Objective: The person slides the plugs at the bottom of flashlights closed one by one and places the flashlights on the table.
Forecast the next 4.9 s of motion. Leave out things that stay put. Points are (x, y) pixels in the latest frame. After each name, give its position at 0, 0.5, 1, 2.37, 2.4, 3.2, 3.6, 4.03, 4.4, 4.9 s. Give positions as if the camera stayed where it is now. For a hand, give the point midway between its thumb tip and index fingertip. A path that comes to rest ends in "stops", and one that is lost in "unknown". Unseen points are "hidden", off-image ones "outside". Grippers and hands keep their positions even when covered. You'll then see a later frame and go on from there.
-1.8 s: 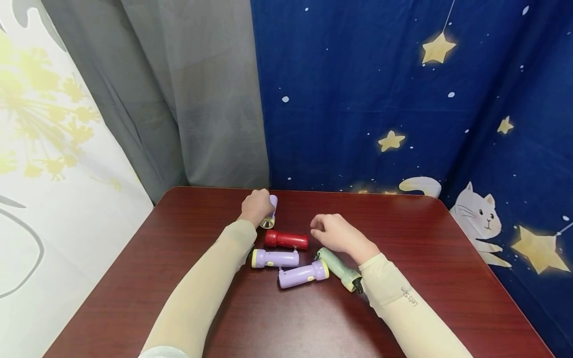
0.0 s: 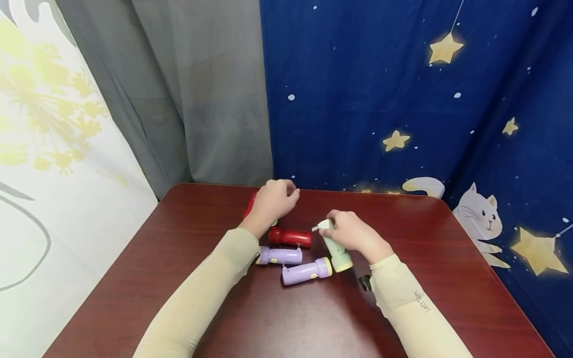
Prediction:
pale green flashlight: (335, 247) (328, 220) (322, 205) (313, 211) (313, 211) (312, 218) (309, 216) stops
left hand: (293, 191) (316, 190) (319, 187) (312, 197) (313, 198) (311, 203) (309, 202) (307, 194) stops
right hand: (319, 227) (320, 201) (323, 190) (309, 200) (309, 201) (309, 207) (308, 206) (305, 200) stops

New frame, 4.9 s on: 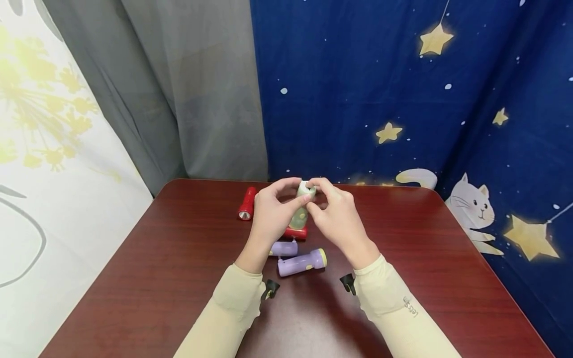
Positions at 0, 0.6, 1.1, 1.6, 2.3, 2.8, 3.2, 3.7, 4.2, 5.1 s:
pale green flashlight: (302, 207) (297, 202) (294, 200) (289, 193) (295, 192) (290, 183) (289, 197) (289, 207) stops
purple flashlight with yellow rim: (303, 263) (303, 263) (303, 263) (303, 263) (303, 263) (303, 263) (303, 263) (291, 260) stops
left hand: (301, 188) (299, 186) (292, 179) (288, 173) (295, 184) (291, 177) (286, 190) (285, 198) stops
right hand: (302, 194) (299, 193) (293, 189) (290, 191) (295, 190) (287, 218) (288, 244) (287, 252) (286, 254) (288, 263)

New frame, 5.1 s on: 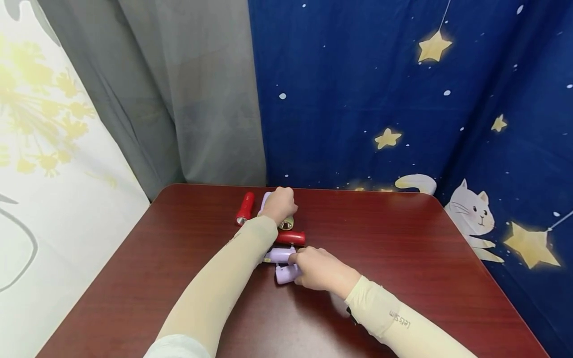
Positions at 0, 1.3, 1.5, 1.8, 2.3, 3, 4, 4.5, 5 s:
purple flashlight with yellow rim: (291, 272) (304, 250) (306, 238) (308, 224) (314, 204) (311, 205) (309, 216) stops
left hand: (288, 209) (299, 185) (304, 184) (306, 186) (292, 182) (310, 200) (310, 209) stops
right hand: (290, 276) (298, 252) (300, 240) (302, 225) (309, 201) (310, 199) (305, 204) stops

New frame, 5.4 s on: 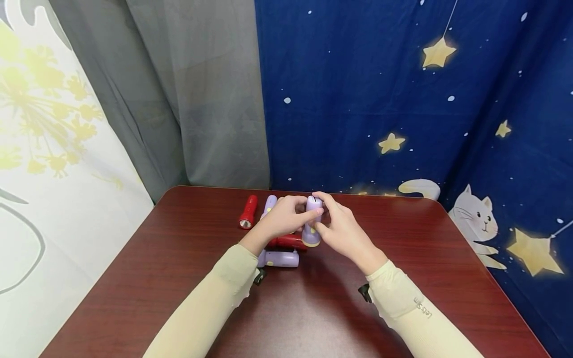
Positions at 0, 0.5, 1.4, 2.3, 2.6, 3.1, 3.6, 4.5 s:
purple flashlight with yellow rim: (312, 222) (313, 223) (313, 223) (312, 224) (312, 224) (311, 224) (309, 225) (317, 207)
left hand: (315, 212) (316, 214) (316, 216) (315, 219) (315, 220) (315, 220) (313, 216) (297, 214)
right hand: (308, 209) (309, 211) (309, 213) (310, 214) (311, 216) (312, 217) (308, 211) (313, 192)

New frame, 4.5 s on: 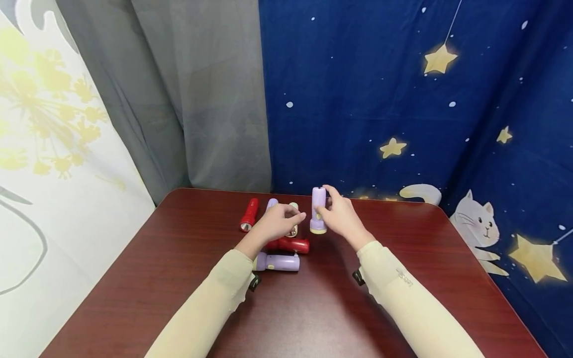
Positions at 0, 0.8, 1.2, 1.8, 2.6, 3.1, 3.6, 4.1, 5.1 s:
purple flashlight with yellow rim: (319, 211) (316, 220) (312, 221) (311, 222) (314, 229) stops
red flashlight: (288, 245) (288, 245) (293, 245) (292, 245) (292, 245) (292, 244) (288, 234) (301, 244) (304, 253)
left hand: (298, 217) (284, 235) (281, 244) (280, 246) (281, 247) (279, 241) (278, 225) (285, 248) (286, 251)
right hand: (315, 196) (312, 214) (308, 214) (309, 216) (315, 219) (315, 213) (314, 202) (303, 207) (305, 213)

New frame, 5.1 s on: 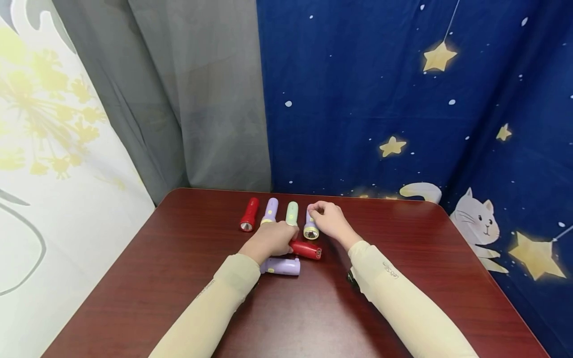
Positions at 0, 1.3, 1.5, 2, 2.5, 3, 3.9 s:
red flashlight: (303, 250) (307, 201) (309, 202) (315, 197) (311, 201) stops
left hand: (286, 248) (292, 202) (297, 199) (312, 201) stops
right hand: (305, 211) (311, 187) (310, 190) (309, 196) stops

